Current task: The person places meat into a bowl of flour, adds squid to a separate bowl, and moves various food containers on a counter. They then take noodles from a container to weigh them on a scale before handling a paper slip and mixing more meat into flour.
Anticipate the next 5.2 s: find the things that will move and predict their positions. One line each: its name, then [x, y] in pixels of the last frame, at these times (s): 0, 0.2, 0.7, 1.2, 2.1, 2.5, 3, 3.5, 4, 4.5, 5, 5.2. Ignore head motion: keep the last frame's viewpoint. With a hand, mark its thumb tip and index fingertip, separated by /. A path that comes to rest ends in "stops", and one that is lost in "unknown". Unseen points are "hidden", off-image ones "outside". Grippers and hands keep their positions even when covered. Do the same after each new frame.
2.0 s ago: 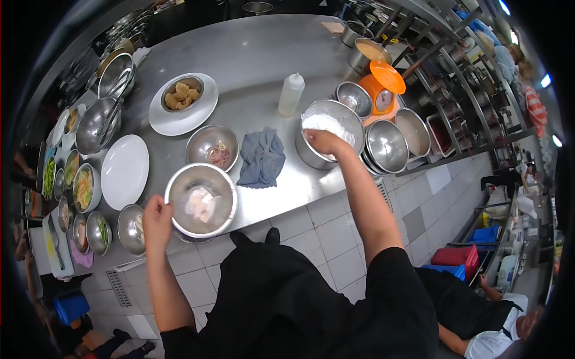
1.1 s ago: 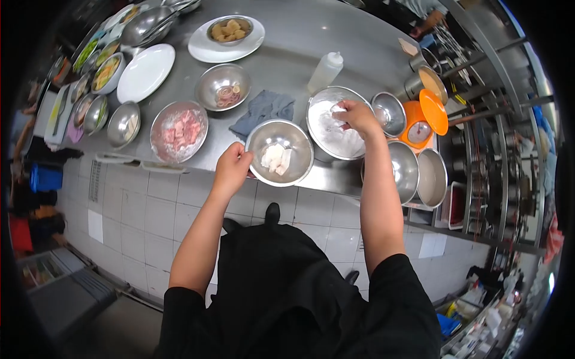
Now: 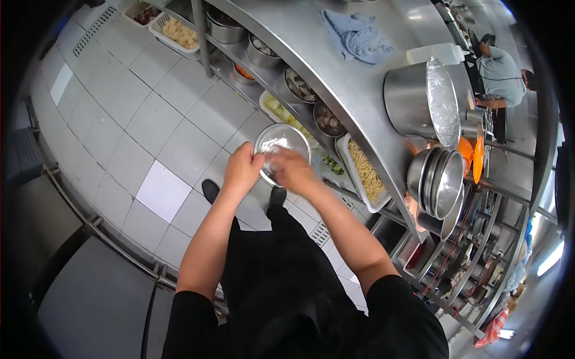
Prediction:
small steel bowl of floured squid: [282, 151] [293, 144] [302, 141] [303, 140] [292, 137] [242, 135] [152, 94] [129, 70] [128, 55] [131, 53] [140, 50] [140, 51]
left hand: [260, 154]/[251, 158] [274, 145]/[267, 148] [284, 141]/[277, 145] [283, 138]/[277, 143] [271, 142]/[266, 148] [213, 141]/[208, 148] [132, 104]/[130, 112] [116, 78]/[112, 83] [116, 62]/[115, 65] [120, 57]/[117, 60] [129, 52]/[126, 55] [129, 53]/[126, 56]
right hand: [281, 169]/[269, 154] [323, 116]/[327, 108] [326, 109]/[331, 103] [325, 120]/[330, 114] [284, 146]/[288, 130] [238, 149]/[236, 122] [144, 93]/[140, 79] [168, 29]/[172, 22] [177, 20]/[187, 16] [175, 14]/[184, 2] [163, 30]/[168, 28] [179, 13]/[182, 9]

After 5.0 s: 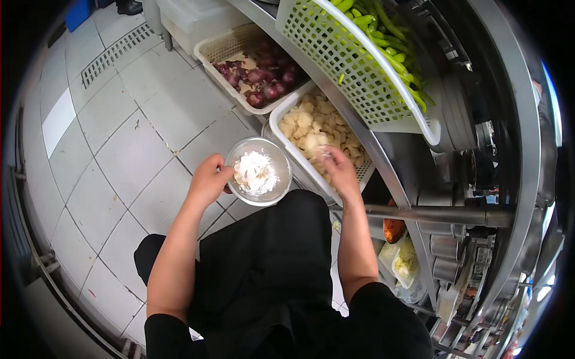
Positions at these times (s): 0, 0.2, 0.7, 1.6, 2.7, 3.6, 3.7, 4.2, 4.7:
small steel bowl of floured squid: [258, 171] [258, 173] [249, 173] [255, 183] hidden [502, 109] stops
left hand: [231, 166]/[223, 171] [233, 169]/[224, 172] [221, 170]/[213, 176] [228, 179]/[222, 180] unknown
right hand: [321, 154]/[320, 149] [319, 111]/[321, 104] [322, 101]/[330, 87] [318, 185]/[309, 167] [524, 308]/[530, 294] [503, 328]/[502, 324] [507, 325]/[508, 322] [472, 311]/[471, 309] [482, 305]/[479, 304]

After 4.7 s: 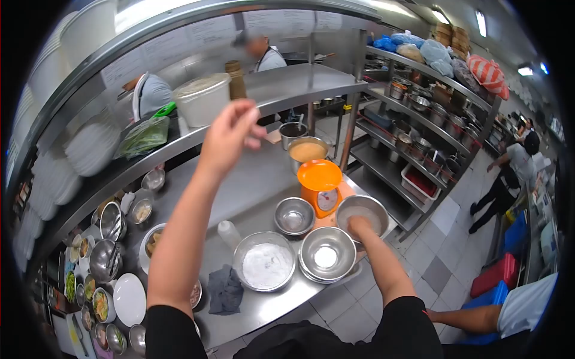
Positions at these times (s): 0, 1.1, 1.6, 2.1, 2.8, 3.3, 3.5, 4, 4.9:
left hand: [253, 109]/[254, 103] [293, 36]/[294, 41] [293, 41]/[283, 49] [391, 142]/[382, 135] outside [138, 352]/[140, 348] [113, 343]/[114, 340] [70, 293]/[73, 295] [93, 324]/[97, 323]
right hand: [350, 223]/[351, 223] [346, 230]/[349, 228] [354, 223]/[351, 223] [357, 228]/[353, 228] [328, 226]/[318, 219] [208, 296]/[214, 296] [207, 296]/[213, 297] [219, 303]/[222, 294] [160, 265]/[161, 261]

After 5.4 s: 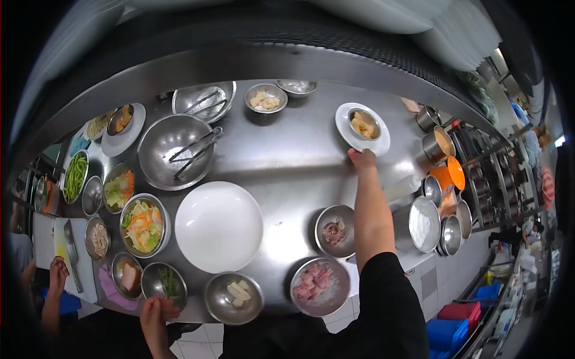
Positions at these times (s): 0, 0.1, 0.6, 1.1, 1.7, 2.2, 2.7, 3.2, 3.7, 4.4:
white oval plate under brown fried pieces: [362, 129] [369, 125] [384, 102] stops
steel bowl of brown fried pieces: [364, 125] [371, 121] [385, 99] stops
white oval plate under yellow wedges: [123, 130] [123, 130] [123, 130] [123, 130] [123, 132] [120, 132] [319, 175] [368, 149] [371, 132] [372, 126]
steel bowl of yellow wedges: [120, 119] [120, 119] [120, 119] [120, 119] [120, 123] [113, 118] [296, 163] [366, 149] [369, 130] [372, 126]
left hand: [155, 297]/[161, 295] [165, 303]/[170, 301] [148, 296]/[153, 293] [102, 189]/[99, 188] [115, 148]/[117, 143] [98, 158]/[101, 157] [265, 179]/[268, 169] [275, 246]/[270, 227] [172, 342]/[174, 336] [134, 311]/[135, 302]
right hand: [363, 145]/[360, 140] [371, 140]/[369, 136] [373, 114]/[369, 113] [273, 194]/[268, 188] [265, 280]/[261, 274] [224, 276]/[220, 267] [346, 197]/[335, 190] [372, 170]/[368, 166] [374, 147]/[370, 145] [370, 151]/[361, 147]

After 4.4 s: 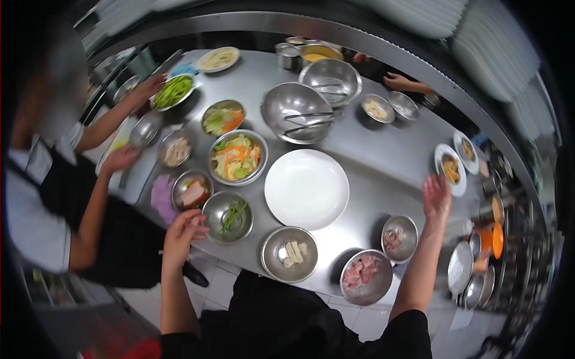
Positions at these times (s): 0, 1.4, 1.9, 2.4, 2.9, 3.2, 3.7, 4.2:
small steel bowl of pale shredded meat: [176, 148] [176, 148] [201, 118] [216, 74] [216, 74] [216, 74] [216, 74] hidden
left hand: [195, 217]/[200, 211] [187, 108]/[185, 106] [189, 121]/[192, 124] [193, 95]/[195, 100] [118, 205]/[124, 205] [149, 238]/[155, 239] [155, 220]/[161, 225] [156, 210]/[164, 218]
right hand: [448, 180]/[441, 176] [325, 206]/[325, 201] [331, 207]/[330, 202] [329, 232]/[329, 226] [236, 193]/[234, 190] [185, 208]/[184, 206] [150, 245]/[152, 238] [164, 219]/[162, 207]

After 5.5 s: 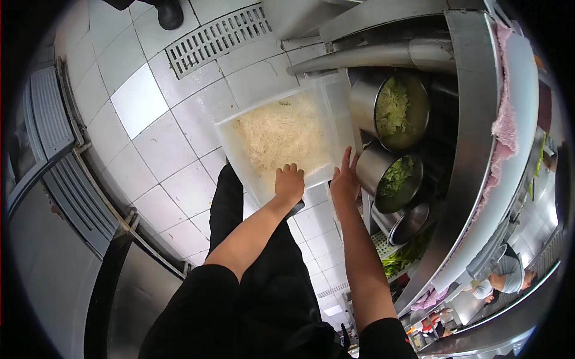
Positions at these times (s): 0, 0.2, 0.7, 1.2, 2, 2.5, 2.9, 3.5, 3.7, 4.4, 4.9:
block of dried rice noodles: [281, 136] [281, 136] [280, 132] [278, 130] [245, 175] [265, 152] [297, 329] [501, 259] [503, 237] [507, 206] [499, 305]
left hand: [300, 179]/[297, 173] [302, 168]/[301, 161] [322, 152]/[314, 132] [310, 145]/[303, 142] [239, 168]/[241, 165] [256, 138]/[263, 135] outside/[344, 341] [514, 261]/[511, 253] [512, 241]/[510, 234] [519, 210]/[523, 194] [505, 307]/[505, 303]
right hand: [336, 169]/[350, 147] [337, 167]/[351, 146] [336, 168]/[351, 145] [337, 166]/[353, 145] [335, 173]/[352, 149] [336, 179]/[351, 162] [318, 274]/[319, 265] [323, 299]/[320, 295] [333, 312]/[331, 307] [324, 310]/[321, 306] [319, 311]/[316, 306]

